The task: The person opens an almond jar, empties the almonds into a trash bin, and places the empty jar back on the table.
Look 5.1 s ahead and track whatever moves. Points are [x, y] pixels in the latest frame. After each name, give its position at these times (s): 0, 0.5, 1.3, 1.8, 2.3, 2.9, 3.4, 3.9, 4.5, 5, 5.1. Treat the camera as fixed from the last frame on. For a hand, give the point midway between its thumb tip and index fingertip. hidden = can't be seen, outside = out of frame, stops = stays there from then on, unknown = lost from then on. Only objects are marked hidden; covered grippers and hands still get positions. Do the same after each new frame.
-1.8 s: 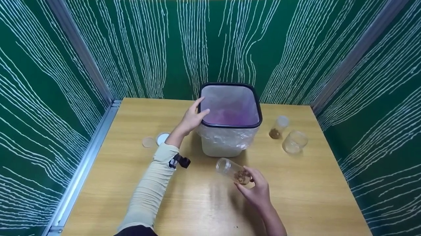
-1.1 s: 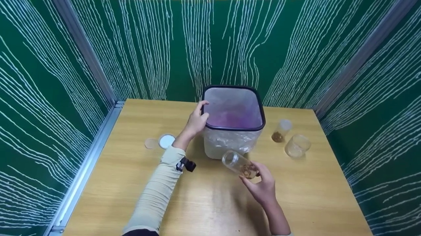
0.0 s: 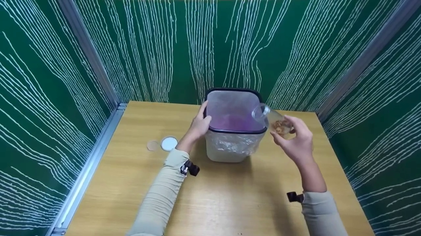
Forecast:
clear plastic almond jar: [272, 119] [274, 103] [267, 97] [267, 95] [269, 94] [269, 91] [267, 91] [265, 90] [264, 91] [264, 92] [263, 95]
right hand: [286, 123] [289, 107] [285, 98] [285, 94] [288, 90] [288, 88] [286, 87] stops

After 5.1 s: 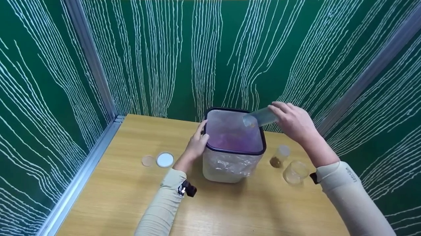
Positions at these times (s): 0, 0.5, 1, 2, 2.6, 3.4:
clear plastic almond jar: [261, 117] [262, 121] [262, 119] [282, 120] [299, 133] [326, 164]
right hand: [281, 111] [281, 113] [281, 113] [293, 124] [301, 138] [328, 165]

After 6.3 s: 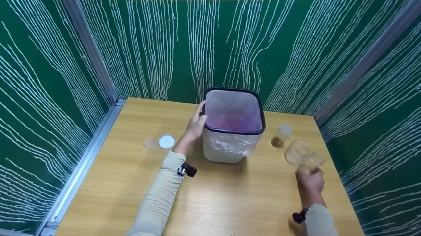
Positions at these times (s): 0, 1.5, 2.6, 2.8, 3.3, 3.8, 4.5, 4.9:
clear plastic almond jar: [281, 137] [281, 137] [281, 134] [281, 135] [278, 135] [275, 142] [273, 153] [271, 156]
translucent round screw lid: [286, 130] [286, 130] [285, 129] [286, 129] [282, 130] [277, 136] [276, 146] [274, 149]

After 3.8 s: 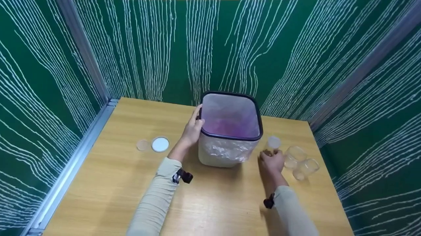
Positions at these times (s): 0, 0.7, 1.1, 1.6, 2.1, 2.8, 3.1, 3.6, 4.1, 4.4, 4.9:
clear plastic almond jar: [271, 148] [270, 160] [268, 164] [262, 164] [249, 163] [242, 168] [238, 165] [228, 161] [226, 165] stops
translucent round screw lid: [274, 142] [273, 153] [271, 156] [263, 155] [248, 156] [235, 160] [229, 159] [216, 157] [214, 161] stops
left hand: [211, 110] [210, 110] [210, 110] [209, 111] [205, 126] [222, 159] [228, 160] [229, 155] [227, 161] stops
right hand: [276, 151] [271, 162] [270, 165] [266, 163] [256, 163] [250, 167] [247, 165] [240, 160] [238, 164] stops

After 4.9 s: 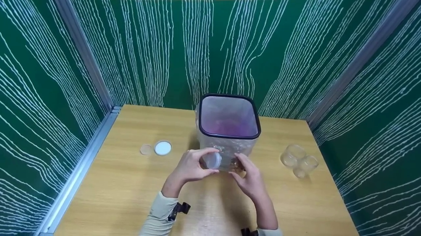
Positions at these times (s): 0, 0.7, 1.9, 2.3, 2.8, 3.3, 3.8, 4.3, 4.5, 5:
left hand: [227, 160] [221, 157] [224, 156] [225, 153] [224, 152] [223, 155] [224, 156] stops

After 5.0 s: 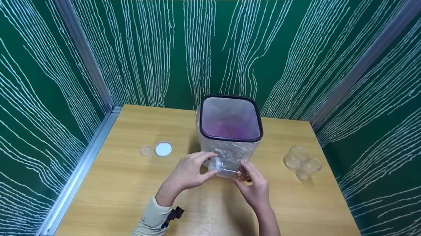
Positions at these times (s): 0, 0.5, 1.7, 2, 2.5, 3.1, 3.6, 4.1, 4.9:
translucent round screw lid: [214, 165] [212, 168] [198, 170] [191, 172] [177, 175] [165, 180] [158, 170] [154, 163] [141, 154]
left hand: [226, 163] [225, 167] [209, 170] [203, 172] [190, 175] [178, 177] [170, 168] [164, 161] [151, 151]
right hand: [246, 169] [245, 170] [247, 171] [248, 174] [244, 176] [245, 175] [245, 175] [242, 174] [242, 179]

